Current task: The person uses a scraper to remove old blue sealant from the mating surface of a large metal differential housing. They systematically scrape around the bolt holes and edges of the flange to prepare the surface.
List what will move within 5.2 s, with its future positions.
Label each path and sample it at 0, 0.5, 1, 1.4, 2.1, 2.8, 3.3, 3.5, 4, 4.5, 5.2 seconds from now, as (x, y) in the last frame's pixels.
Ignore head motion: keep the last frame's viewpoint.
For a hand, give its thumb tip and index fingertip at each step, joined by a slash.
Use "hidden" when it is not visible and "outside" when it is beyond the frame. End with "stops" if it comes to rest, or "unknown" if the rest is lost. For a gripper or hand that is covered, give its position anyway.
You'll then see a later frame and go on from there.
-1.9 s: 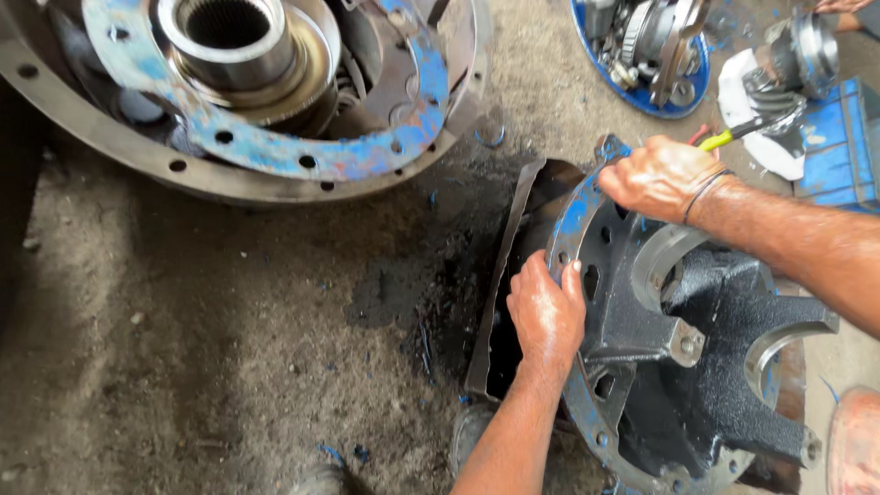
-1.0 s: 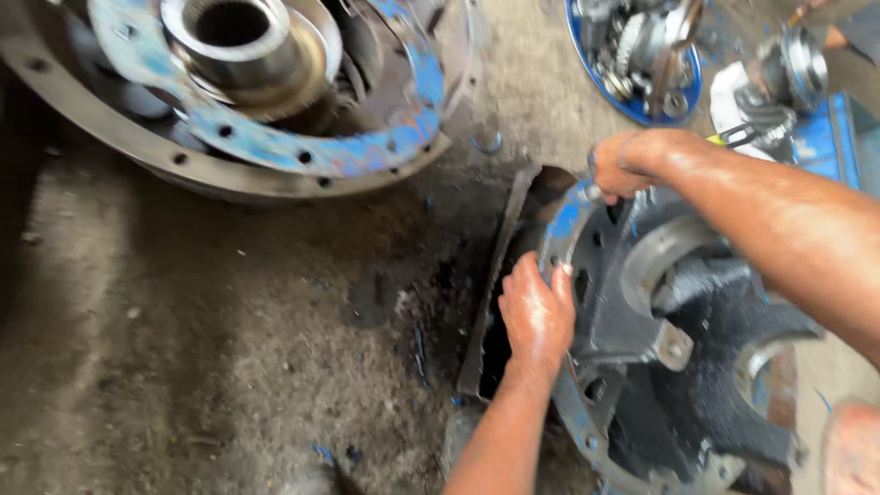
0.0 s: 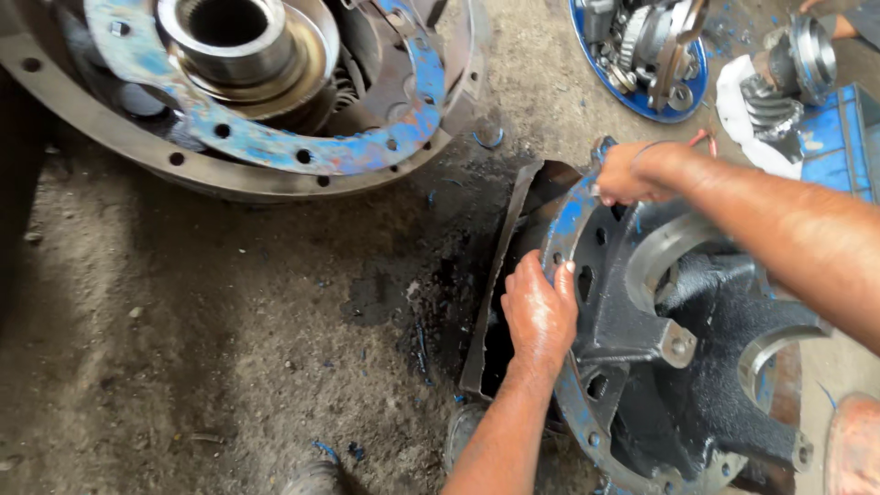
yellow-handled utility knife scraper: (655, 196) (628, 234) (622, 239) (613, 257) (668, 234) (670, 243) (664, 239) (667, 241) (622, 281) (663, 246) (621, 233)
left hand: (570, 266)/(538, 255) (553, 269)/(536, 260) (539, 264)/(542, 274) (536, 264)/(538, 272) (535, 262)/(535, 265) (544, 264)/(543, 267) (543, 249)/(545, 232) stops
right hand: (607, 193)/(612, 200) (604, 199)/(607, 197) (584, 221)/(592, 219) (577, 239)/(578, 232) (591, 236)/(586, 226) (600, 219)/(603, 211) (587, 240)/(592, 240) (584, 239)/(588, 231) (571, 241)/(579, 249) (578, 239)/(588, 233) (571, 232)/(585, 237)

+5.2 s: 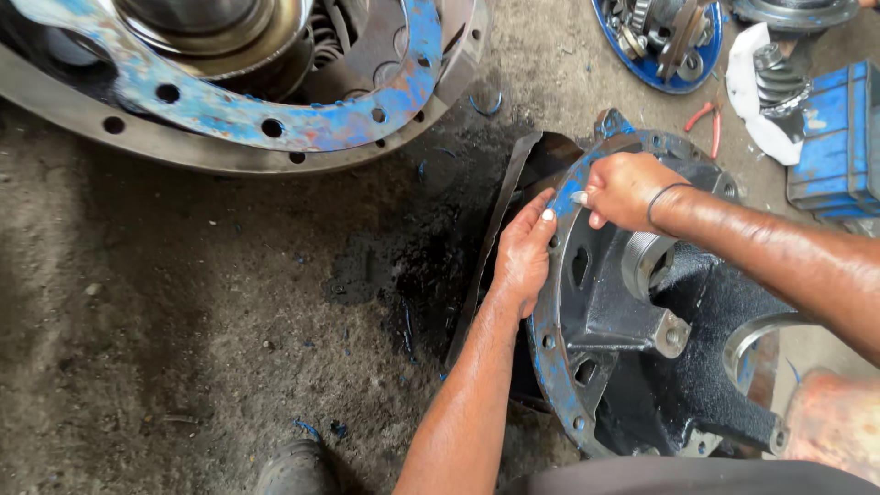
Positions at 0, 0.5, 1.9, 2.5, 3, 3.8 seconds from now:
yellow-handled utility knife scraper: (635, 201) (666, 205) (663, 186) (699, 190) (682, 209) (634, 242)
right hand: (582, 198)/(597, 204) (587, 193)/(596, 202) (634, 73)/(640, 115) (596, 189)/(612, 187) (593, 196)/(598, 194) (572, 194)/(583, 215)

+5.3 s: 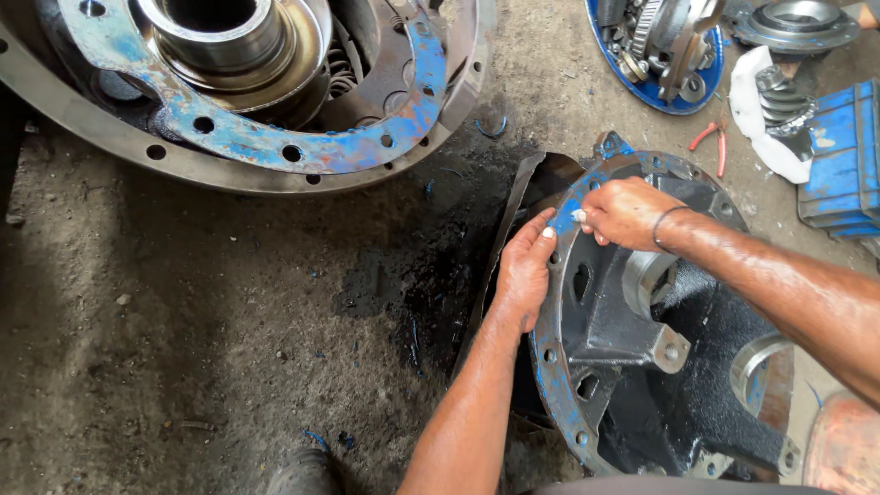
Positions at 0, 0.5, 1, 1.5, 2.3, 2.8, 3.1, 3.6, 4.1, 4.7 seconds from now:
yellow-handled utility knife scraper: (633, 220) (625, 233) (609, 249) (697, 221) (534, 188) (538, 173) (466, 213) (491, 190) (479, 211) (632, 223)
left hand: (550, 231)/(555, 212) (551, 228)/(556, 209) (551, 230)/(553, 209) (556, 230)/(545, 218) (557, 186)/(559, 187) (556, 177)/(544, 177) (501, 223)/(476, 219) (552, 186)/(516, 189) (497, 215)/(488, 222) (588, 165)/(577, 136)
right hand: (579, 218)/(589, 228) (567, 210)/(582, 233) (553, 189)/(566, 215) (613, 205)/(618, 203) (592, 110)/(607, 95) (624, 270)/(619, 263) (603, 263)/(607, 261) (615, 252)/(612, 259) (626, 253)/(632, 251) (621, 234)/(607, 204)

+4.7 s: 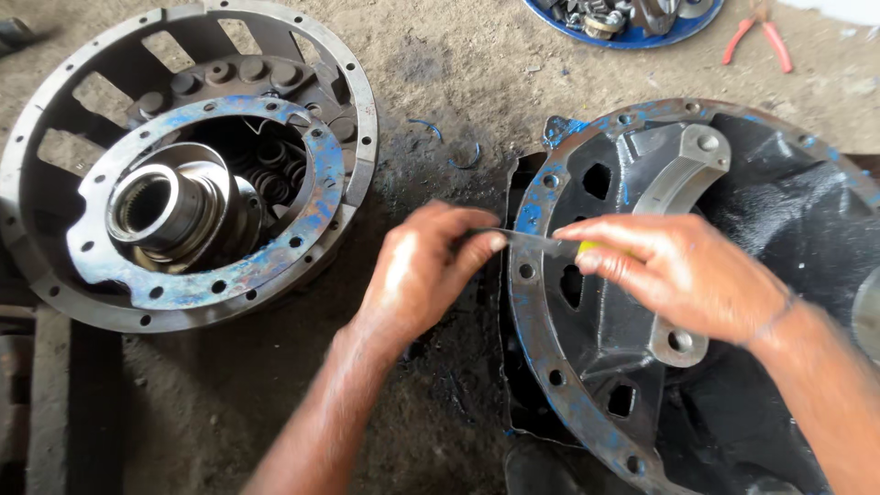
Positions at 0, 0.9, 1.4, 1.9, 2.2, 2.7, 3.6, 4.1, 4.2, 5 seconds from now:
yellow-handled utility knife scraper: (591, 253) (592, 237) (594, 224) (599, 219) (601, 215) (595, 235) (596, 236) (618, 202) (594, 222) (478, 197)
left hand: (501, 232)/(483, 201) (519, 201)/(494, 206) (513, 224)/(490, 233) (527, 209)/(500, 227) (523, 209)/(497, 226) (522, 212)/(494, 230) (531, 202)/(501, 219) (514, 192)/(500, 202) (513, 202)/(517, 220) (484, 193)/(492, 192)
right hand: (589, 265)/(568, 231) (585, 237)/(565, 207) (600, 252)/(580, 229) (587, 236)/(566, 208) (592, 239)/(573, 214) (600, 240)/(578, 210) (594, 230)/(577, 206) (617, 221)/(595, 184) (608, 244)/(596, 202) (549, 194)/(544, 184)

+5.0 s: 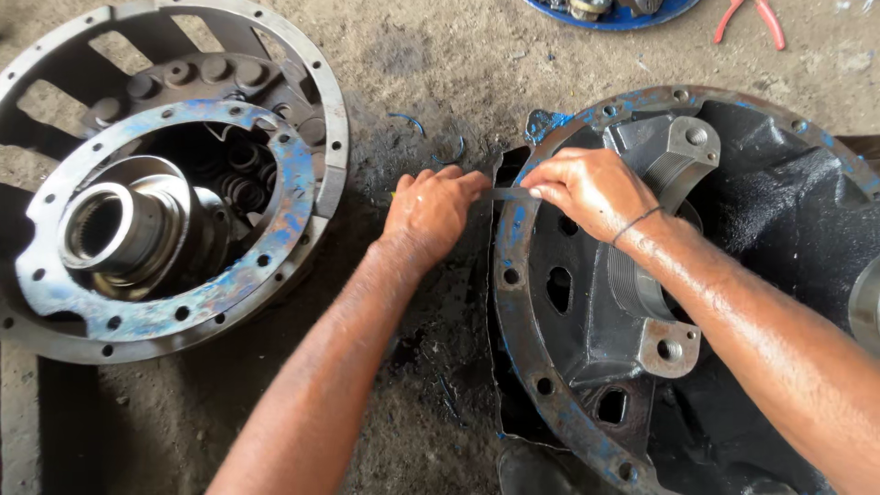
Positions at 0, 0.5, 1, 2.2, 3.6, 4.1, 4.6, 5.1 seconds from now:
yellow-handled utility knife scraper: (461, 197) (448, 189) (456, 180) (448, 213) (444, 306) (452, 329) (484, 379) (487, 382)
left hand: (467, 193)/(476, 190) (476, 190)/(478, 190) (484, 195)/(485, 198) (472, 222)/(477, 219) (482, 275)/(483, 279) (489, 333)/(490, 335) (511, 347)/(508, 347) (522, 361)/(515, 362)
right hand: (533, 193)/(527, 182) (524, 189)/(524, 182) (519, 196)/(521, 190) (516, 204)/(520, 197) (516, 258)/(519, 251) (538, 309)/(539, 303) (553, 303)/(547, 301) (564, 336)/(560, 336)

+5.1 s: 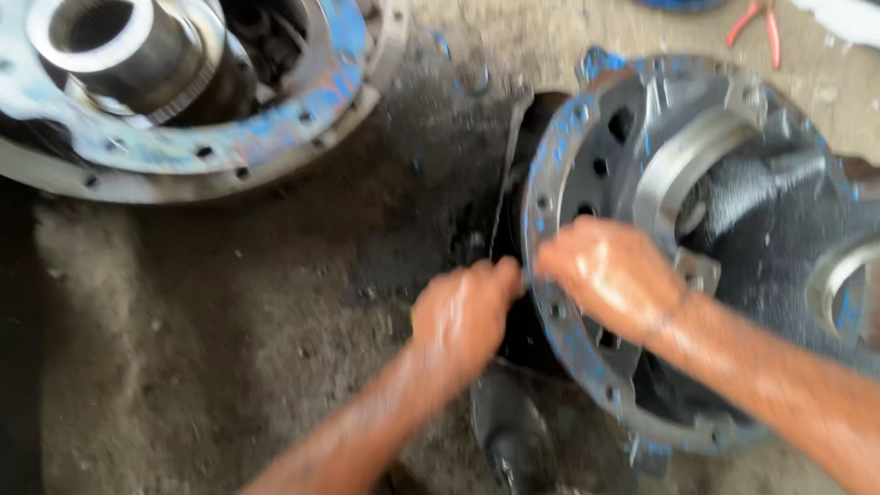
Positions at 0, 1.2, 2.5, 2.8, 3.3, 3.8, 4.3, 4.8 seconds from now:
yellow-handled utility knife scraper: (470, 302) (504, 416) outside outside (688, 485) outside (823, 416) (849, 406)
left hand: (511, 289)/(503, 290) (539, 403)/(535, 399) (650, 287)/(660, 276) (655, 292)/(668, 282) (652, 288)/(665, 281) (642, 278)/(654, 269) (622, 266)/(606, 262) (566, 279)/(560, 283)
right hand: (557, 275)/(552, 275) (601, 407)/(588, 389) (653, 483)/(655, 438) (608, 492)/(591, 449) (690, 459)/(702, 423) (697, 473)/(708, 440) (809, 399)/(812, 376) (809, 368)/(808, 346)

